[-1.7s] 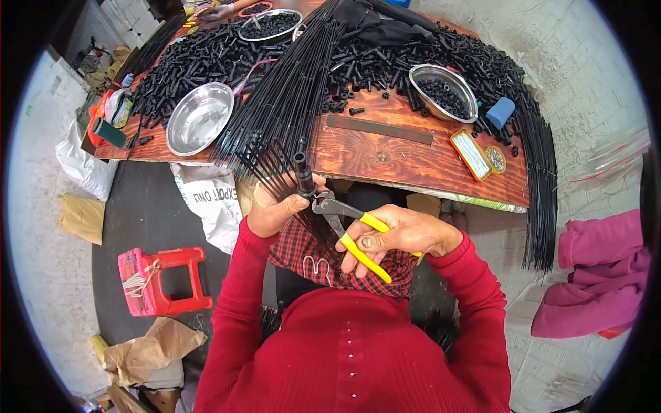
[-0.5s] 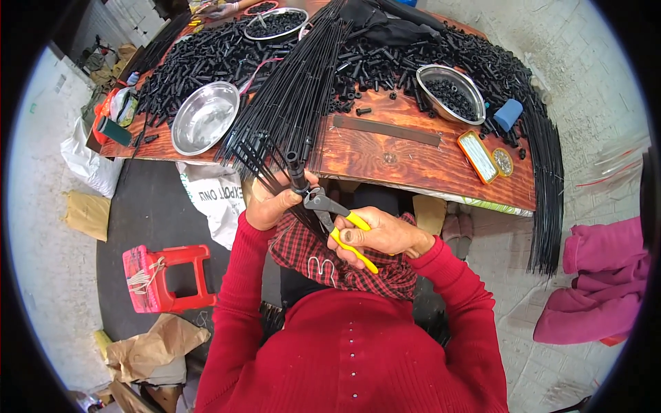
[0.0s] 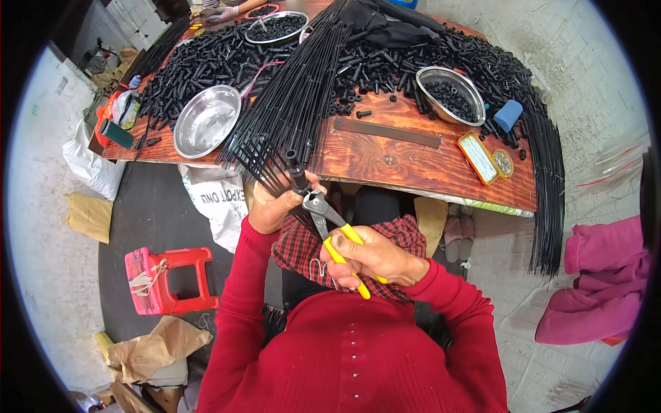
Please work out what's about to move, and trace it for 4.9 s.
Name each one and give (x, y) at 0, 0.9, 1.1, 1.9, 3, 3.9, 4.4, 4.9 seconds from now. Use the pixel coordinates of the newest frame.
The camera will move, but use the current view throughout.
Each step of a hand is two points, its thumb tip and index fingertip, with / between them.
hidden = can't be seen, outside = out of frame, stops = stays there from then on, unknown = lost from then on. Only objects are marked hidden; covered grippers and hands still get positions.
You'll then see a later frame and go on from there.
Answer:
yellow-handled cutting pliers: (336, 233) (346, 247) (358, 259) (505, 158) (519, 156) (378, 183) (370, 206) (370, 195)
black umbrella rib assembly: (295, 196) (304, 209) (309, 199) (307, 188) (321, 187) (333, 185) stops
left hand: (298, 196)/(309, 176) (305, 210)/(320, 199) (311, 206)/(325, 189) (300, 172)/(302, 154) (323, 181)/(326, 162) (342, 180)/(341, 159) (351, 183)/(349, 158) (348, 180)/(343, 152)
right hand: (336, 235)/(327, 260) (348, 241)/(357, 273) (364, 256)/(363, 285) (503, 166)/(508, 170) (511, 160)/(503, 164) (356, 184)/(357, 179) (366, 188)/(364, 181) (362, 184)/(367, 176)

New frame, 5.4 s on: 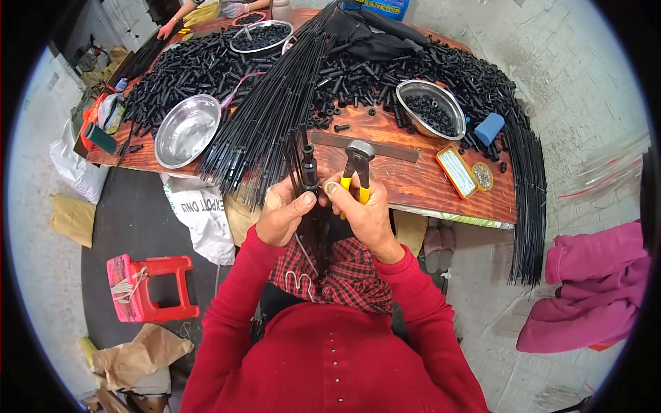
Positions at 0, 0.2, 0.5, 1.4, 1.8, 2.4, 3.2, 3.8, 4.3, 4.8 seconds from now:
yellow-handled cutting pliers: (356, 180) (356, 179) (356, 178) (358, 178) (351, 178) (365, 184) (357, 209) (363, 208) (372, 205) (375, 203)
left hand: (312, 197)/(322, 170) (313, 196)/(321, 171) (314, 197)/(321, 172) (315, 200)/(321, 177) (316, 197)/(321, 173) (305, 193)/(323, 172) (303, 187)/(322, 176) (307, 186)/(325, 175) (317, 186)/(330, 175) (320, 189)/(331, 176)

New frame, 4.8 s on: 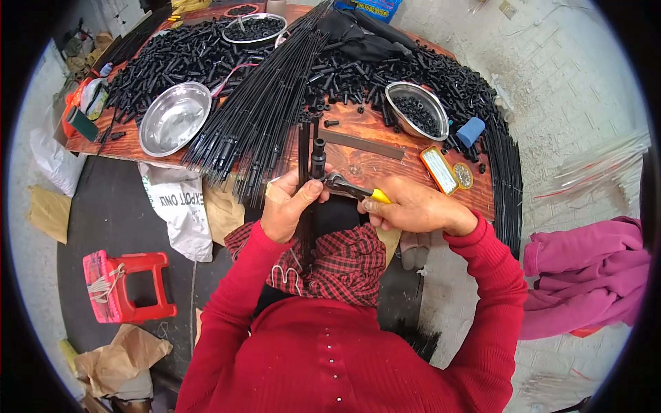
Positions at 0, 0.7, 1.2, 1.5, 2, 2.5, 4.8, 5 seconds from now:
yellow-handled cutting pliers: (372, 195) (367, 199) (366, 203) (364, 199) (367, 193) (363, 187) (300, 201) (302, 196)
black umbrella rib assembly: (310, 196) (309, 195) (308, 194) (307, 193) (299, 193) (306, 195) (274, 195) (275, 194)
left hand: (320, 179)/(329, 168) (319, 181)/(326, 167) (315, 179)/(324, 167) (316, 180)/(323, 167) (304, 177)/(314, 164) (311, 181)/(318, 167) (245, 169)/(266, 154) (251, 174)/(266, 155)
right hand: (368, 210)/(377, 214) (360, 207)/(363, 217) (353, 207)/(355, 224) (354, 206)/(361, 223) (357, 203)/(368, 215) (365, 200)/(382, 198) (303, 211)/(308, 223) (307, 205)/(313, 217)

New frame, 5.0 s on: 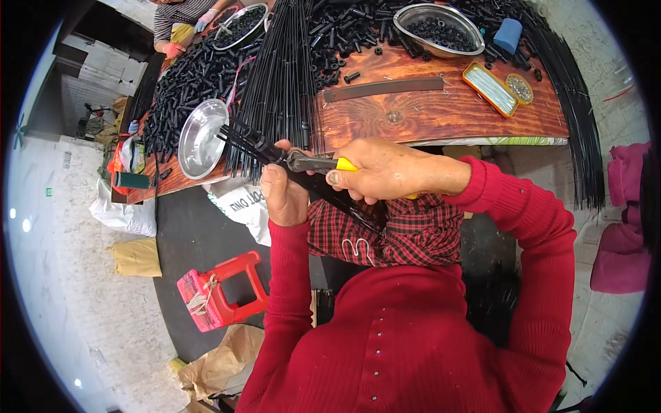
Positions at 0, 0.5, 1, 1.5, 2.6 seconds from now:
yellow-handled cutting pliers: (339, 166) (346, 167) (358, 162) (400, 117) (410, 110)
black umbrella rib assembly: (304, 177) (304, 176) (310, 174) (302, 166) (221, 218)
left hand: (268, 168)/(282, 141) (282, 171)/(289, 146) (299, 163)/(303, 142) (280, 157)/(291, 130) (135, 221)/(136, 187)
right hand: (332, 179)/(348, 189) (338, 179)/(356, 189) (350, 171)/(373, 179) (388, 133)/(394, 132) (394, 219)/(395, 213)

